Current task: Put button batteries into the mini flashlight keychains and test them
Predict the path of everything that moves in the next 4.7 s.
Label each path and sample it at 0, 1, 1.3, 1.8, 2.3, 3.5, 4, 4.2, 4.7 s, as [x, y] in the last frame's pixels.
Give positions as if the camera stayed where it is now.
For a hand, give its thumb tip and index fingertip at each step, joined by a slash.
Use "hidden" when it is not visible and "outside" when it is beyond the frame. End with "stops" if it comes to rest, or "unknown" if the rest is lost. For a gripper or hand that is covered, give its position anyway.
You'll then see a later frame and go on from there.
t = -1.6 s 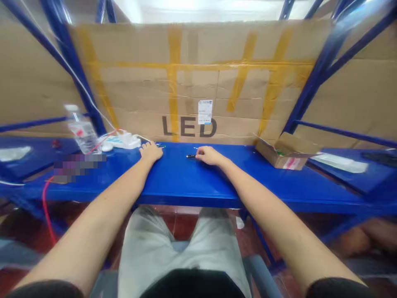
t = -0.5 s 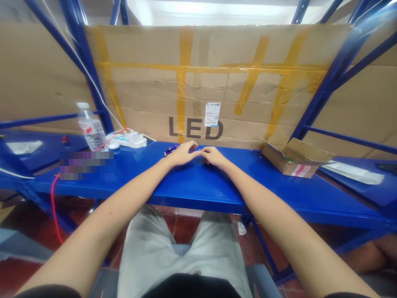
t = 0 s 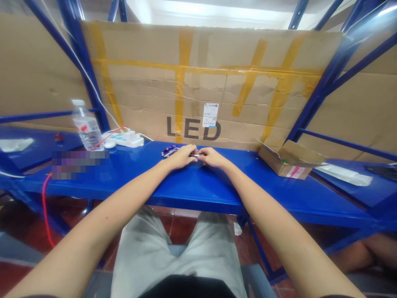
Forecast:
black mini flashlight body: [195, 156] [195, 157] [195, 157] [193, 156] [192, 157] [188, 159] stops
left hand: [196, 159]/[195, 156] [196, 157]/[196, 160] [196, 156]/[194, 162] [194, 158]/[193, 156] [194, 156]/[192, 160] [188, 160]/[191, 164] [187, 159]/[190, 163] [185, 159]/[188, 162] [182, 157]/[187, 156]
right hand: [196, 157]/[197, 158] [198, 160]/[199, 161] [198, 159]/[199, 160] [199, 159]/[201, 160] [199, 157]/[197, 160] [200, 164]/[197, 166] [200, 165]/[197, 165] [200, 165]/[197, 165] [200, 162]/[199, 165]

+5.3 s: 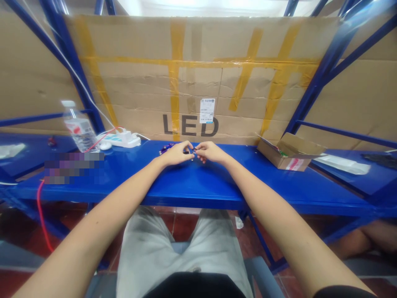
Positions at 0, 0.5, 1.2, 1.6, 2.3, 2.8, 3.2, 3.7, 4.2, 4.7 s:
black mini flashlight body: [188, 151] [187, 147] [188, 149] [189, 149] [184, 146] [184, 152] [179, 158] [174, 163] stops
black flashlight cap with keychain clip: hidden hidden hidden hidden [200, 153] [198, 160] [198, 163] [199, 164] stops
left hand: [194, 156]/[193, 150] [194, 149]/[192, 148] [194, 152]/[194, 151] [194, 152]/[195, 152] [187, 149]/[186, 145] [189, 159]/[190, 158] [185, 154]/[189, 152] [179, 161]/[181, 158] [180, 153]/[181, 154] [173, 144]/[174, 146]
right hand: [194, 153]/[195, 153] [192, 154]/[193, 153] [194, 153]/[195, 156] [196, 153]/[194, 156] [200, 155]/[196, 152] [199, 164]/[196, 161] [197, 164]/[197, 163] [197, 161]/[198, 163] [198, 160]/[197, 161] [197, 155]/[196, 157]

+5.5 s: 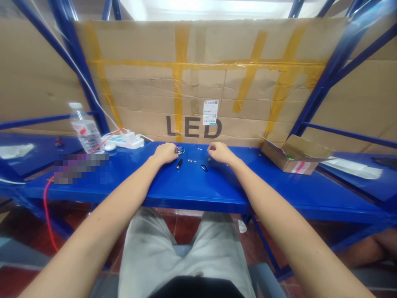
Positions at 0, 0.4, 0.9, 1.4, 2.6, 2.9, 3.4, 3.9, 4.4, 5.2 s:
green mini flashlight body: [179, 151] [181, 148] [197, 148] [197, 150] [195, 150] [191, 149] stops
green flashlight cap with keychain clip: hidden hidden [202, 148] [204, 148] [201, 151] hidden hidden hidden [202, 144] [209, 167]
left hand: [177, 156]/[175, 156] [181, 150]/[179, 151] [197, 150]/[198, 148] [194, 151]/[193, 156] [197, 150]/[196, 155] [196, 148]/[194, 155] [196, 148]/[194, 154] [198, 149]/[195, 155] [199, 151]/[198, 154] [199, 151]/[201, 152]
right hand: [211, 152]/[208, 153] [206, 153]/[203, 151] [198, 151]/[197, 153] [200, 152]/[203, 154] [200, 155]/[195, 152] [201, 154]/[194, 156] [200, 153]/[194, 154] [201, 150]/[195, 149] [203, 147]/[199, 144] [208, 165]/[209, 169]

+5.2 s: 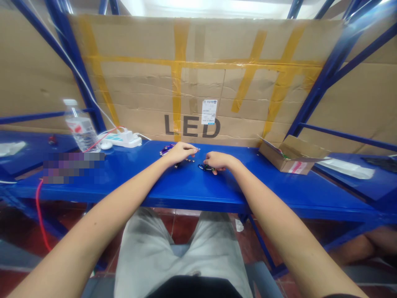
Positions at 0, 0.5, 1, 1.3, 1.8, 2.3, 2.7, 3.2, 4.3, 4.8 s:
green mini flashlight body: [189, 150] [189, 149] [189, 147] [186, 145] [188, 156] [187, 156] [186, 155] [172, 142] [168, 163] [166, 163]
left hand: [197, 150]/[199, 151] [197, 151]/[199, 152] [197, 149]/[197, 148] [190, 147]/[191, 146] [188, 157]/[192, 159] [184, 155]/[190, 158] [184, 154]/[189, 158] [175, 146]/[177, 147] [176, 161]/[173, 161] [172, 152]/[171, 153]
right hand: [206, 165]/[207, 169] [205, 156]/[203, 156] [207, 152]/[205, 154] [211, 160]/[209, 162] [206, 153]/[206, 155] [205, 153]/[204, 156] stops

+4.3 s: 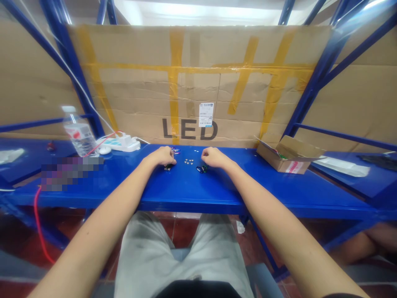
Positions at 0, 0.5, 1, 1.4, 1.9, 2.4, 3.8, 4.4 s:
purple mini flashlight body: [175, 152] [175, 152] [173, 152] [187, 147] [193, 150] [192, 153] [184, 159] [181, 158]
left hand: [174, 164]/[172, 164] [170, 156]/[169, 156] [175, 157]/[171, 156] [186, 146]/[189, 146] [192, 150]/[194, 153] [193, 150]/[191, 158] [182, 158]/[183, 161] [179, 158]/[181, 160]
right hand: [204, 159]/[202, 160] [204, 159]/[201, 161] [204, 158]/[201, 160] [194, 152]/[194, 142] [197, 151]/[197, 159] [199, 153]/[193, 157] [200, 157]/[194, 159] [199, 159]/[194, 160]

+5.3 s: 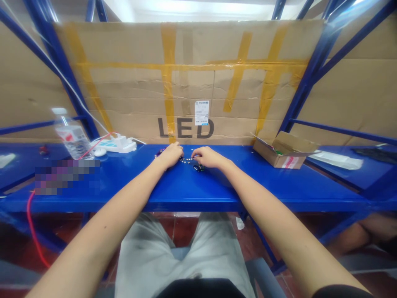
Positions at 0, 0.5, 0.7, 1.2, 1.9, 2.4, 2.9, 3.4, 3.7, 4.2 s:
purple mini flashlight body: [181, 155] [181, 153] [182, 153] [176, 148] [187, 144] [186, 143] [182, 143] [183, 143] [185, 145] [188, 153]
purple flashlight cap with keychain clip: [194, 156] [194, 155] [194, 155] [195, 154] [194, 149] [193, 148] [193, 147] [193, 148] [195, 150] [195, 153]
left hand: [180, 155]/[181, 160] [180, 153]/[182, 157] [181, 154]/[182, 159] [178, 147]/[179, 150] [193, 151]/[191, 150] [192, 150]/[190, 150] [189, 145]/[189, 146] [189, 145]/[189, 148] [191, 148]/[191, 150] [196, 150]/[195, 150]
right hand: [197, 158]/[191, 160] [197, 158]/[191, 160] [197, 158]/[191, 160] [196, 156]/[192, 158] [193, 144]/[195, 153] [190, 147]/[196, 153] [192, 144]/[195, 144] [194, 146]/[196, 147] [195, 148]/[195, 150] [193, 155]/[198, 154]

